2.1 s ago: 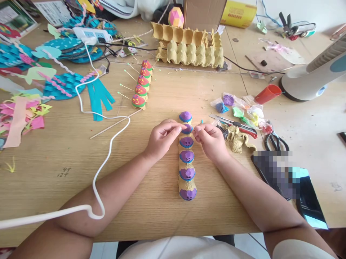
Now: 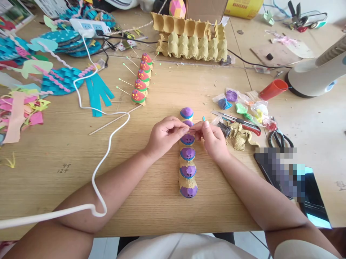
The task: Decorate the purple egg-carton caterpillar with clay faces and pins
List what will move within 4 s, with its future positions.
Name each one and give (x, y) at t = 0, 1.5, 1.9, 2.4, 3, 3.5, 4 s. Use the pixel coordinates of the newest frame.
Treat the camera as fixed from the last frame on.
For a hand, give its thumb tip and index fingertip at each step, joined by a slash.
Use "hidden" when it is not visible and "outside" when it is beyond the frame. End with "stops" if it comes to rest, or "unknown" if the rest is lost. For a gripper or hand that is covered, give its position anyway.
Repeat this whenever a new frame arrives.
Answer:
right hand: (201, 121)/(188, 133) (191, 128)/(193, 131) (191, 128)/(192, 133) (194, 126)/(191, 132) (190, 132)/(191, 131) stops

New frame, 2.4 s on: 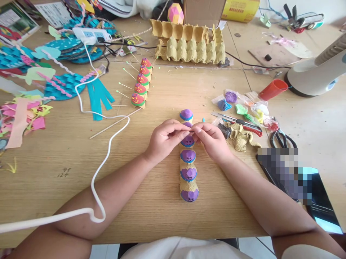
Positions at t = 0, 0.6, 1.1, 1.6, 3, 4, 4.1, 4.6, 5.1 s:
small piece of black clay: (191, 131) (190, 132) (190, 132) (190, 132) (191, 132) (193, 124) (192, 126) (189, 128) (189, 128)
left hand: (189, 132)/(191, 131) (189, 131)/(190, 131) (189, 132)/(191, 131) (189, 132)/(190, 134) (187, 132)/(191, 131) (181, 124)/(183, 118) (181, 125)/(184, 118) (182, 126)/(187, 120) (182, 125)/(186, 122)
right hand: (193, 128)/(190, 134) (190, 134)/(190, 133) (191, 132)/(192, 133) (190, 133)/(191, 135) (189, 132)/(191, 133) (191, 125)/(195, 122) (190, 127)/(194, 121) (187, 129)/(191, 123) (189, 130)/(190, 130)

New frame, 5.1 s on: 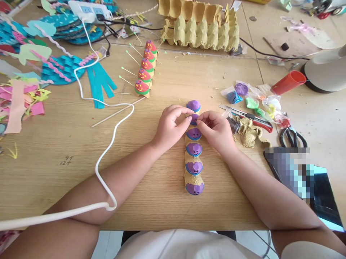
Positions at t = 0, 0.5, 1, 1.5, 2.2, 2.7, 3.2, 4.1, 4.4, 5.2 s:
left hand: (189, 117)/(193, 114) (190, 118)/(196, 115) (189, 119)/(196, 115) (190, 120)/(195, 115) (190, 120)/(194, 115) (190, 120)/(195, 115) (190, 120)/(194, 116) (184, 119)/(193, 120) stops
right hand: (196, 122)/(198, 123) (195, 124)/(197, 124) (196, 123)/(198, 122) (195, 122)/(198, 122) (194, 122)/(198, 122) (200, 118)/(203, 120) (202, 117)/(204, 120) (200, 118)/(203, 121) (200, 118)/(204, 121) (203, 117)/(206, 120)

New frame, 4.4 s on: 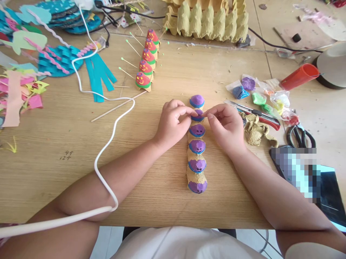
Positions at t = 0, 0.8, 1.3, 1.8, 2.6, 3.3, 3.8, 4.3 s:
left hand: (188, 115)/(196, 115) (186, 114)/(194, 113) (199, 117)/(202, 113) (200, 118)/(203, 118) (197, 113)/(196, 109) (196, 112)/(195, 108) (202, 120)/(204, 116) (200, 118)/(204, 113)
right hand: (205, 113)/(209, 117) (208, 112)/(211, 116) (202, 117)/(201, 116) (202, 119)/(201, 127) (207, 116)/(204, 122) (204, 119)/(203, 119) (203, 118)/(200, 127) (209, 114)/(208, 119)

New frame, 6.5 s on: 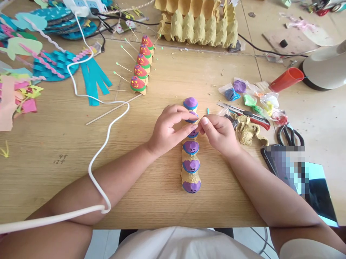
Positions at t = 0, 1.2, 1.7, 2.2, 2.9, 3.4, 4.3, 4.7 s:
left hand: (197, 125)/(199, 120) (189, 115)/(196, 117) (191, 117)/(197, 117) (192, 117)/(197, 117) (198, 125)/(198, 122) (197, 125)/(197, 124) (187, 114)/(193, 116) (195, 123)/(199, 122)
right hand: (200, 118)/(197, 134) (206, 114)/(203, 127) (206, 112)/(203, 122) (205, 111)/(200, 127) (198, 121)/(195, 132) (202, 117)/(195, 133) (206, 115)/(203, 128) (204, 115)/(202, 134)

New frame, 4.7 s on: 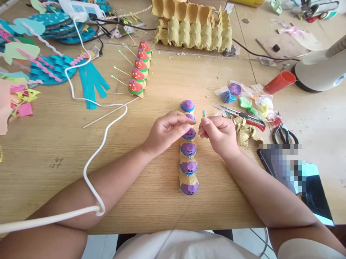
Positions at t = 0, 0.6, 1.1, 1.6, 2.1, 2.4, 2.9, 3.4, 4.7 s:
right hand: (200, 117)/(198, 135) (197, 119)/(198, 136) (195, 122)/(192, 136) (192, 124)/(191, 136) (191, 124)/(190, 137) (193, 121)/(191, 135) (194, 119)/(192, 134) (195, 118)/(193, 136) (194, 125)/(194, 135)

